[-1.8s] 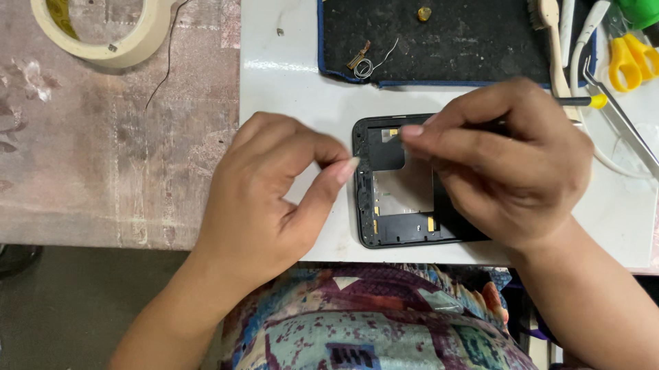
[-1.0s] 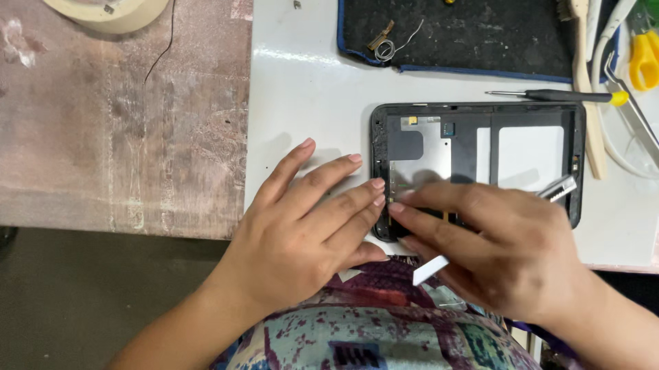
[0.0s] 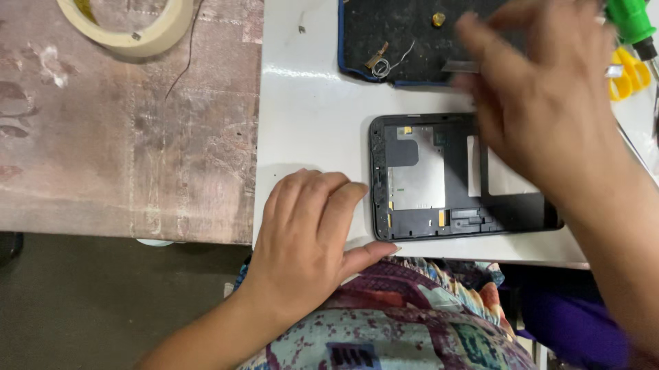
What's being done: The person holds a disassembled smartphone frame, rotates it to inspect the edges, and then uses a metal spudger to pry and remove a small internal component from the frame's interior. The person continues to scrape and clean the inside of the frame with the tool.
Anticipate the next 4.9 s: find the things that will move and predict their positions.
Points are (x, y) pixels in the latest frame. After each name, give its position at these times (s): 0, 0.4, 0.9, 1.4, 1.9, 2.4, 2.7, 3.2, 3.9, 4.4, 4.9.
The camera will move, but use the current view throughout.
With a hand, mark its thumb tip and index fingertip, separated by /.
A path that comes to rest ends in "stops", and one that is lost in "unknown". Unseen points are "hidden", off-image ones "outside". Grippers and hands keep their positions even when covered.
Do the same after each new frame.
black phone frame: (463, 179) (457, 177) (423, 228) (464, 246) (460, 257) (472, 256) (467, 258) (450, 260) (446, 255) (445, 257) (438, 218)
left hand: (394, 251)/(357, 188) (381, 236)/(349, 181) (377, 175)/(384, 174) (450, 203)/(435, 216) (479, 212)/(429, 230) (481, 207)/(441, 217) (473, 199)/(460, 203) (451, 201)/(428, 207) (452, 193)/(449, 190) (446, 204)/(439, 194) (412, 202)/(418, 190)
right hand: (463, 94)/(464, 39) (423, 112)/(425, 93) (477, 167)/(482, 137) (480, 184)/(460, 165) (476, 194)/(465, 183) (503, 207)/(466, 183) (494, 208)/(467, 184) (476, 213)/(452, 192) (483, 200)/(463, 172) (472, 194)/(459, 180) (519, 161)/(493, 149)

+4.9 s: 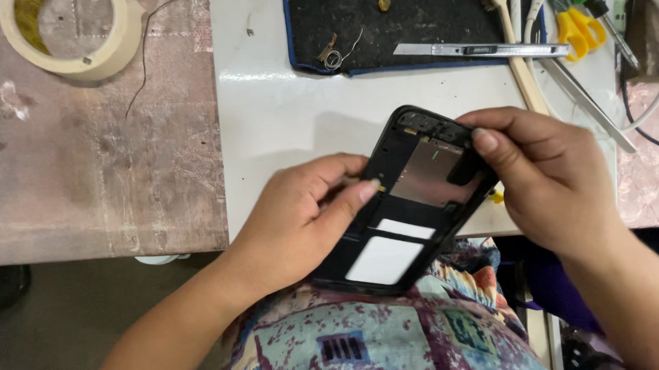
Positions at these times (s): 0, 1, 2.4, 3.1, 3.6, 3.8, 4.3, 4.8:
black phone frame: (407, 203) (398, 224) (385, 227) (387, 224) (387, 229) (385, 225) (417, 202) (424, 205)
left hand: (372, 190)/(383, 179) (399, 195)/(394, 185) (370, 199)/(355, 194) (334, 193)/(328, 170) (351, 195)/(345, 176) (355, 184)/(350, 170) (353, 230)/(315, 202) (281, 195)/(294, 171)
right hand: (478, 138)/(455, 130) (437, 188)/(424, 173) (421, 194)/(418, 187) (435, 180)/(417, 163) (373, 190)/(375, 182) (373, 183)/(372, 173) (418, 152)/(419, 142) (449, 144)/(450, 147)

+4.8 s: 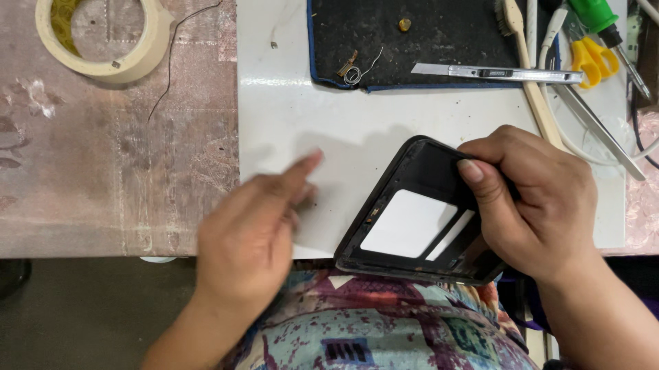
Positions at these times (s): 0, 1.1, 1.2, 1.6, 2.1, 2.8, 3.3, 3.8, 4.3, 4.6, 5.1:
black phone frame: (438, 216) (487, 246) (479, 257) (407, 190) (362, 193) (356, 174) stops
tiny black and gold phone component: hidden hidden hidden hidden hidden hidden hidden hidden hidden (507, 124) (474, 260)
left hand: (295, 199)/(310, 176) (154, 158)/(137, 155) (147, 160)/(125, 140) (105, 183)/(115, 136) (307, 224)/(318, 176) (330, 261)/(320, 187) (338, 259)/(325, 186) (344, 258)/(330, 188) (343, 259)/(326, 190) (340, 265)/(323, 187) (434, 262)/(456, 236)
right hand: (464, 157)/(465, 160) (418, 248)/(447, 202) (414, 257)/(458, 210) (368, 307)/(373, 269) (354, 310)/(344, 286) (503, 162)/(500, 147) (537, 43)/(524, 32) unknown

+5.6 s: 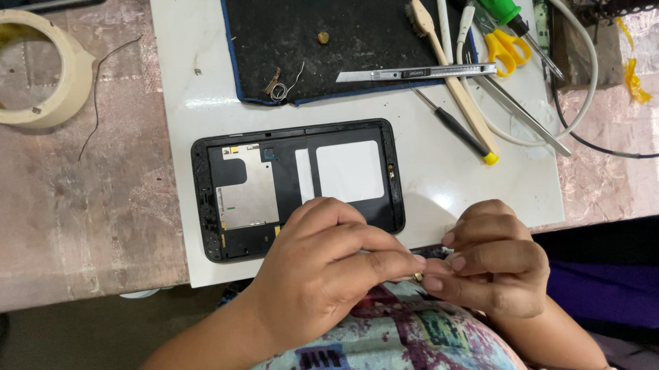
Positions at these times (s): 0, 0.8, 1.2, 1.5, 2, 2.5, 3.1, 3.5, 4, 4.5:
tiny black and gold phone component: (419, 275) (418, 250) (422, 197) (407, 163) (395, 154) (390, 165) (393, 169) (392, 169) hidden hidden
left hand: (392, 279)/(419, 263) (409, 270)/(411, 248) (399, 245)/(390, 200) (396, 244)/(377, 187) (396, 241)/(377, 185) (395, 241)/(378, 186) (393, 239)/(379, 178) stops
right hand: (411, 274)/(431, 283) (401, 264)/(425, 249) (434, 197)/(437, 193) (423, 168)/(422, 156) (416, 171)/(406, 152) (417, 185)/(398, 161) (433, 194)/(400, 168) (440, 196)/(402, 166) (435, 197)/(396, 167) (417, 204)/(395, 163)

